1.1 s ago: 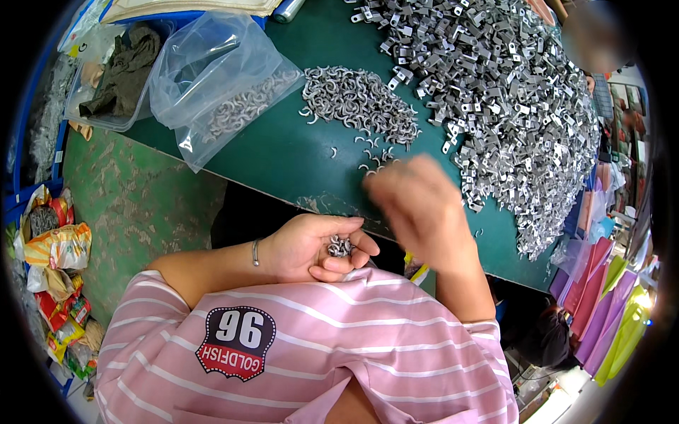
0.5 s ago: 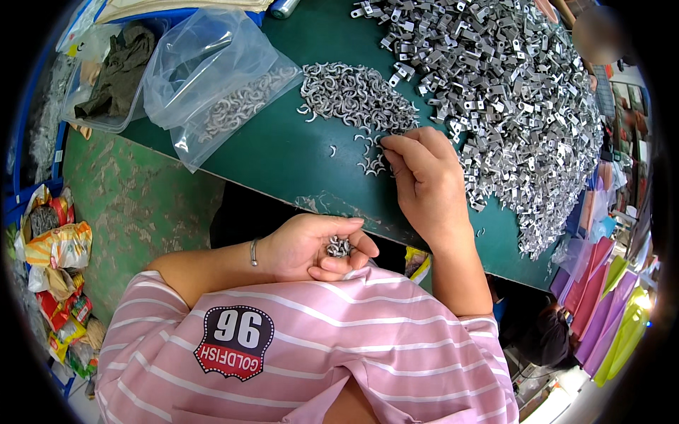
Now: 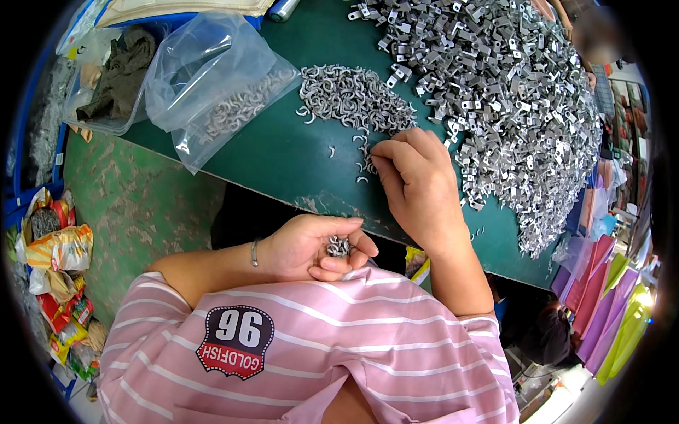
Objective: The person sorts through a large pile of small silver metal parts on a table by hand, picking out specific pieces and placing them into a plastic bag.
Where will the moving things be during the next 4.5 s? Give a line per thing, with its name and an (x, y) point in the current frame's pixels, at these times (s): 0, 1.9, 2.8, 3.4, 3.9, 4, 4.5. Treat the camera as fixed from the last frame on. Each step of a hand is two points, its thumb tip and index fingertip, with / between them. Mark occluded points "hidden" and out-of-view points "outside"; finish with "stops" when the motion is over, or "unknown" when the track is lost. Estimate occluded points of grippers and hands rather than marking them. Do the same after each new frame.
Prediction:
right hand: (381, 161)/(382, 155) (407, 176)/(414, 170) (424, 173)/(424, 164) (430, 195)/(434, 187) (427, 177)/(420, 166) (430, 178)/(422, 168) (412, 178)/(407, 174)

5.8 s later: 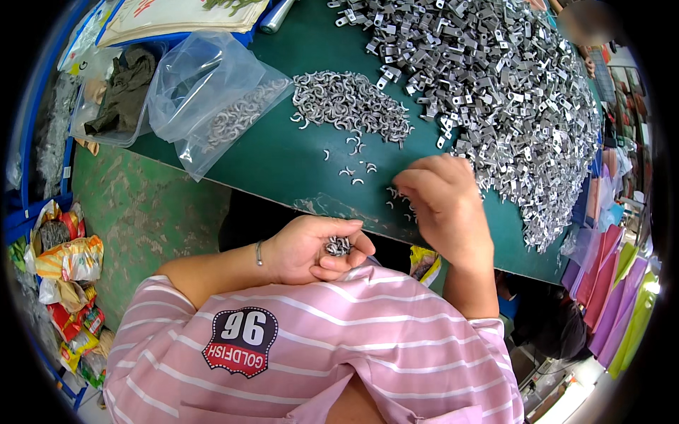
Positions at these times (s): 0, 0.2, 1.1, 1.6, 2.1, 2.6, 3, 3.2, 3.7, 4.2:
right hand: (408, 189)/(405, 183) (399, 187)/(395, 181) (385, 177)/(380, 164) (425, 194)/(424, 185) (389, 202)/(390, 189) (367, 233)/(368, 222) (373, 198)/(365, 179) (382, 154)/(376, 141) (373, 151)/(366, 141) (369, 239)/(368, 230)

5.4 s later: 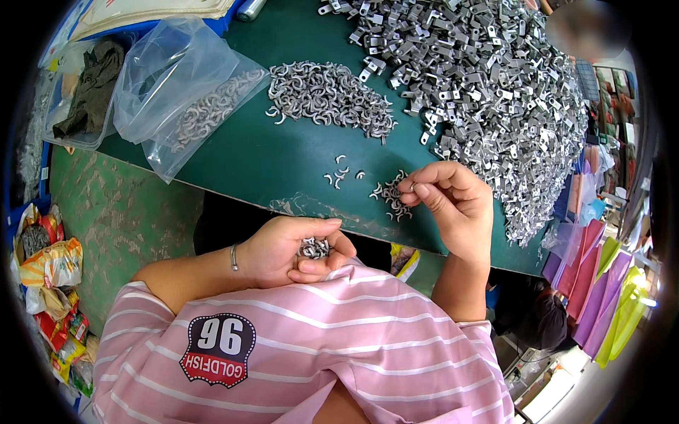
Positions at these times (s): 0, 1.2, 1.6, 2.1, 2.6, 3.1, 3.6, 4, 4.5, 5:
right hand: (419, 185)/(413, 180) (399, 190)/(404, 181) (365, 175)/(355, 162) (374, 168)/(365, 151) (392, 189)/(384, 179) (357, 184)/(357, 174) (360, 189)/(359, 182) (360, 194)/(359, 183) (380, 177)/(375, 171) (374, 189)/(369, 182)

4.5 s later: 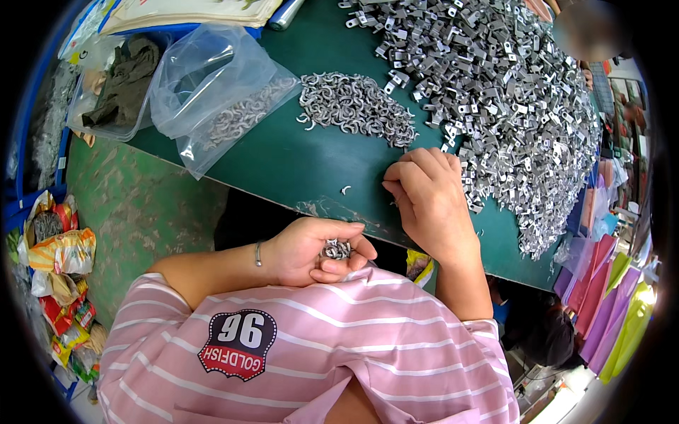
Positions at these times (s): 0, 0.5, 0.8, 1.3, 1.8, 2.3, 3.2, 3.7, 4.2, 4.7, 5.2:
right hand: (402, 186)/(397, 180) (395, 196)/(391, 190) (420, 166)/(407, 141) (401, 179)/(383, 156) (378, 189)/(374, 177) (367, 240)/(365, 236) (383, 173)/(363, 159) (371, 176)/(366, 162) (395, 164)/(392, 154) (384, 180)/(382, 168) (411, 166)/(408, 157)

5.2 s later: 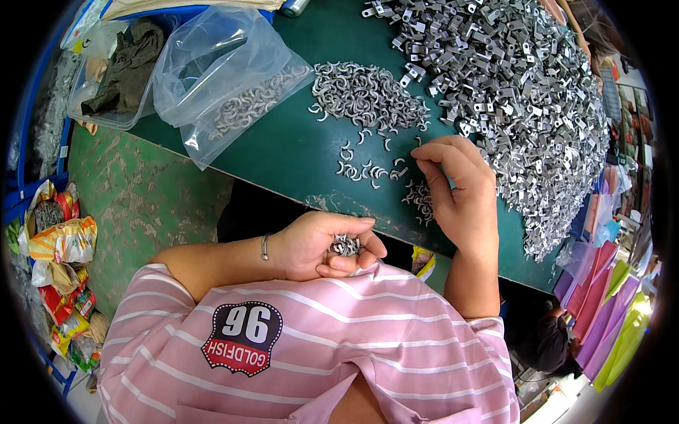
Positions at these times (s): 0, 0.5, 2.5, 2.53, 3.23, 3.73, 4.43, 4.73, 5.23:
right hand: (423, 162)/(420, 153) (423, 177)/(423, 171) (380, 220)/(383, 214) (377, 227)/(380, 222) (401, 162)/(399, 155) (411, 162)/(397, 142) (418, 177)/(417, 168) (421, 179)/(422, 170) (421, 165)/(414, 157)

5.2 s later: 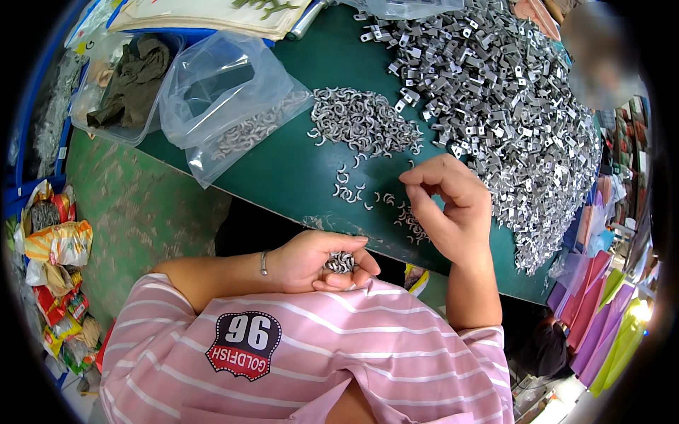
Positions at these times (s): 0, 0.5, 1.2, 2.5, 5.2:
left hand: (358, 234)/(373, 272) (359, 234)/(375, 273) (355, 236)/(368, 271) (349, 238)/(374, 264) (158, 10)/outside
right hand: (413, 187)/(406, 180) (391, 176)/(383, 165) (500, 169)/(487, 151) unknown

